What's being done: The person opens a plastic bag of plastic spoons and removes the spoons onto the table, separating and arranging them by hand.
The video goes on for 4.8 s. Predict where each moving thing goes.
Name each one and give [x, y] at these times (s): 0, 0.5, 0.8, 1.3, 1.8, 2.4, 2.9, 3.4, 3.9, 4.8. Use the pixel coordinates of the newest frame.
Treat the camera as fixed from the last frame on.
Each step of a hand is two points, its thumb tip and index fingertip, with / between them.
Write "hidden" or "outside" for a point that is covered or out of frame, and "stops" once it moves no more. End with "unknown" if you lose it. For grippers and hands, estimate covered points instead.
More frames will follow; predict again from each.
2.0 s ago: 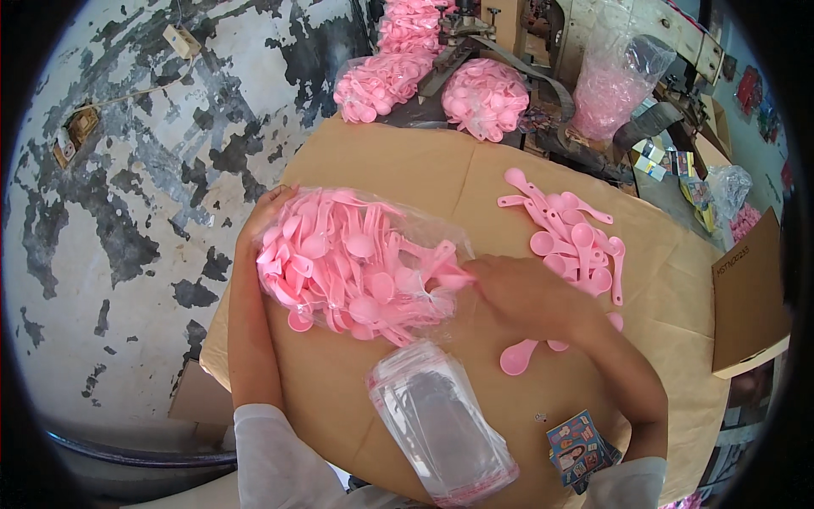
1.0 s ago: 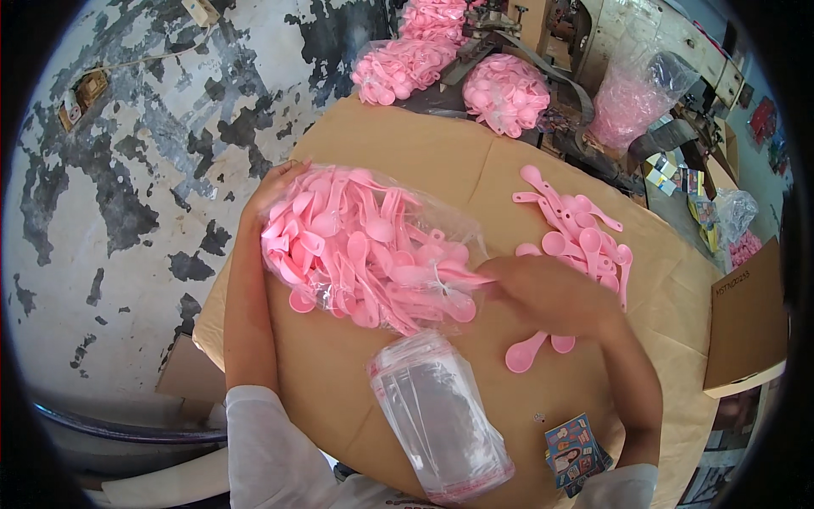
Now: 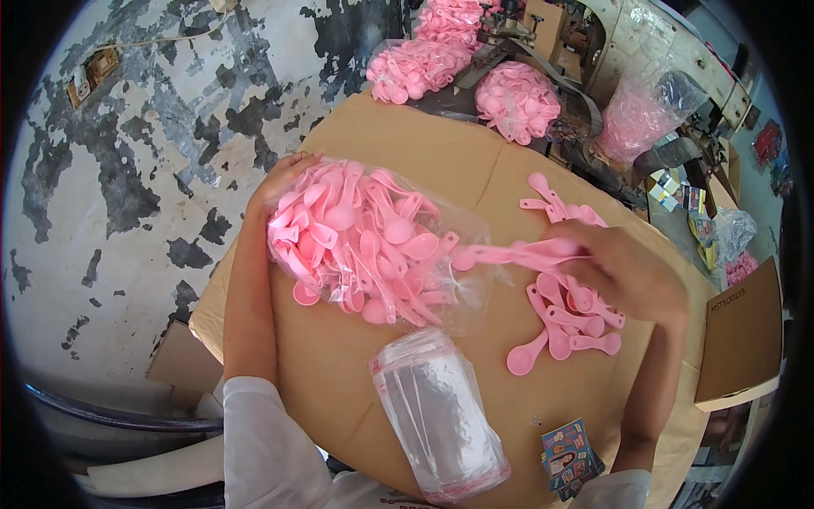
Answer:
handful of pink spoons: hidden hidden hidden hidden [481, 280] [539, 258] [580, 241] hidden hidden hidden
right hand: [567, 276]/[552, 242] [464, 283]/[449, 266] [496, 272]/[497, 256] [465, 304]/[470, 292] [517, 287]/[511, 278] [461, 290]/[451, 261] [598, 251]/[591, 224] [457, 284]/[455, 260] [468, 282]/[470, 257] [455, 266]/[432, 241]

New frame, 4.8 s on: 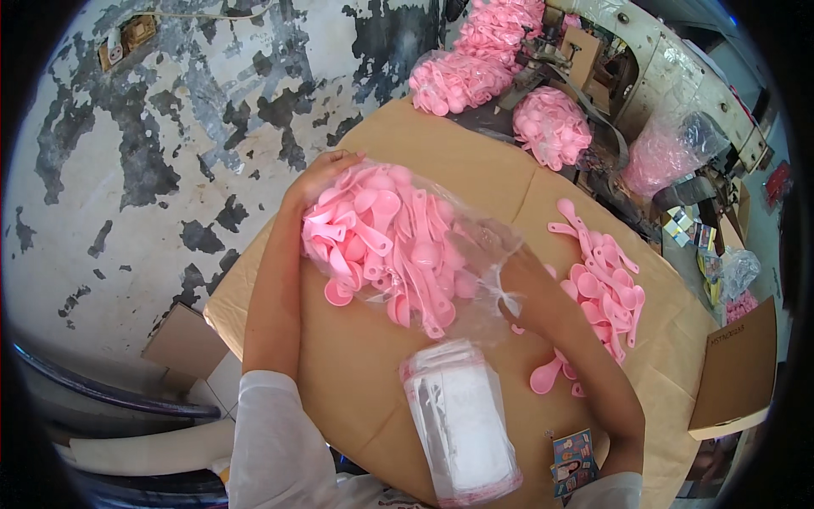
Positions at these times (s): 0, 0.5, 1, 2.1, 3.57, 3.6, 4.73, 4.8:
handful of pink spoons: hidden hidden hidden hidden [581, 282] [598, 286] hidden hidden
right hand: [485, 280]/[466, 254] [544, 284]/[531, 263] [475, 293]/[470, 260] [479, 310]/[481, 284] [587, 278]/[579, 251] [603, 285]/[597, 257] [535, 313]/[538, 273] [501, 299]/[504, 265]

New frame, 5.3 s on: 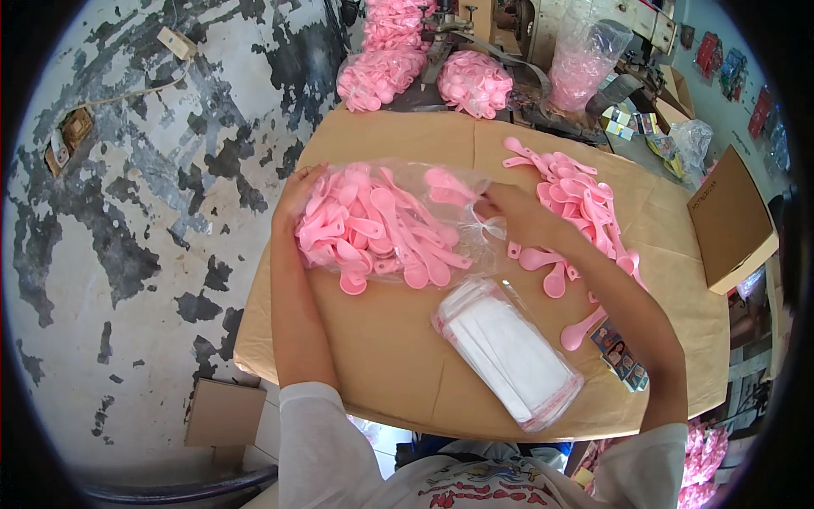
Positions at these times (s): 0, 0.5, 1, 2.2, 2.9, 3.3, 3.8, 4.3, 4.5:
clear plastic bag of pink spoons: [392, 224] [404, 221] [393, 223] [397, 218] [402, 221] [398, 219] [398, 221] [396, 225] [408, 217]
handful of pink spoons: hidden hidden [495, 195] [540, 196] [615, 156] hidden hidden hidden hidden
handful of pink spoons: hidden hidden hidden [453, 262] [453, 262] [453, 262] [516, 246] hidden hidden
left hand: [326, 158]/[325, 174] [347, 148]/[346, 164] [328, 157]/[328, 172] [333, 154]/[333, 169] [332, 154]/[331, 169] [332, 154]/[332, 169] [333, 154]/[332, 171] [332, 157]/[330, 172] [337, 153]/[338, 166]
right hand: [479, 214]/[472, 195] [469, 209]/[460, 191] [523, 226]/[506, 196] [553, 207]/[550, 203] [632, 170]/[632, 170] [539, 228]/[526, 196] [545, 257]/[526, 226] [426, 214]/[440, 182] [431, 193]/[436, 172]

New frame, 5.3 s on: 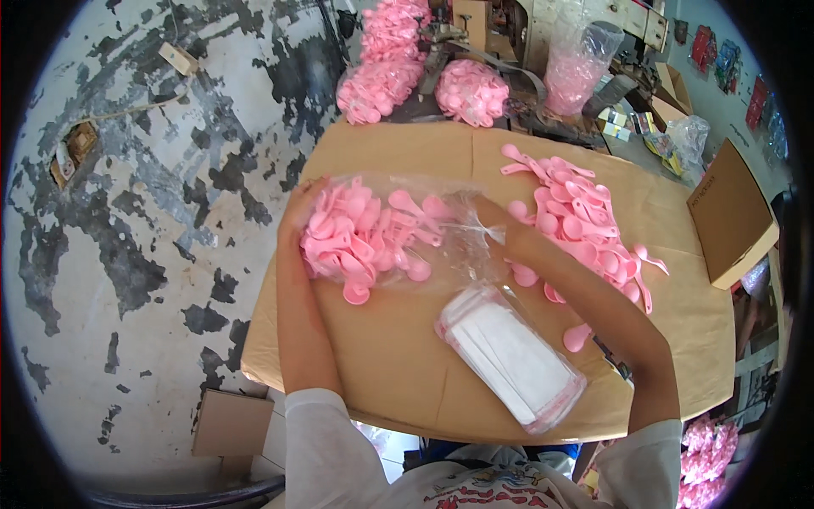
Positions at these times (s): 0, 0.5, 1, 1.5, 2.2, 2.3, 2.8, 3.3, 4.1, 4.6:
handful of pink spoons: hidden hidden hidden hidden [517, 212] [558, 207] hidden hidden hidden hidden
handful of pink spoons: hidden hidden hidden hidden hidden hidden hidden [533, 204] [627, 170] [630, 179]
right hand: [451, 231]/[448, 206] [476, 237]/[474, 213] [478, 239]/[473, 218] [493, 247]/[477, 222] [544, 233]/[527, 202] [566, 226]/[551, 192] [437, 218]/[426, 201] [534, 217]/[521, 200] [622, 172]/[613, 168] [625, 181]/[613, 161]

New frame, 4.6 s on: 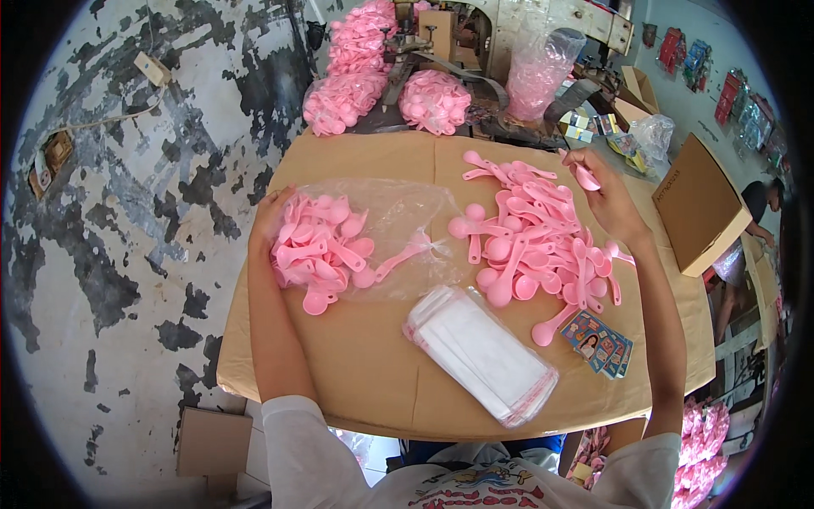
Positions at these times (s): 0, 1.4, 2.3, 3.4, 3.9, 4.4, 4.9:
handful of pink spoons: hidden hidden [473, 208] [466, 218] [515, 189] hidden hidden
right hand: [581, 179]/[568, 160] [476, 249]/[453, 236] [484, 208]/[479, 198] [494, 221]/[481, 219] [532, 206]/[522, 180] [400, 232]/[392, 221] [538, 220]/[521, 197]

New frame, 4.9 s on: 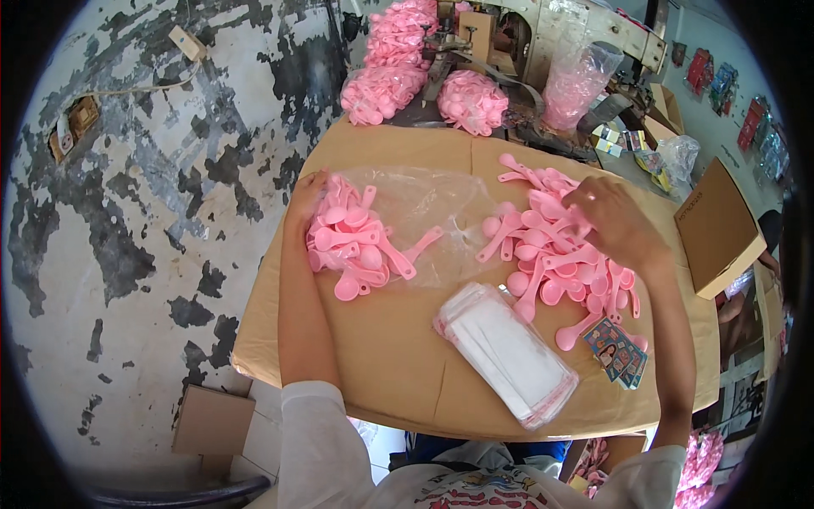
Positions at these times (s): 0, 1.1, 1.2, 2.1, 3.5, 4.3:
right hand: [569, 227]/[556, 203] [434, 241]/[423, 219] [448, 235]/[437, 213] [361, 220]/[350, 208] [431, 219]/[420, 198] [392, 224]/[392, 207]

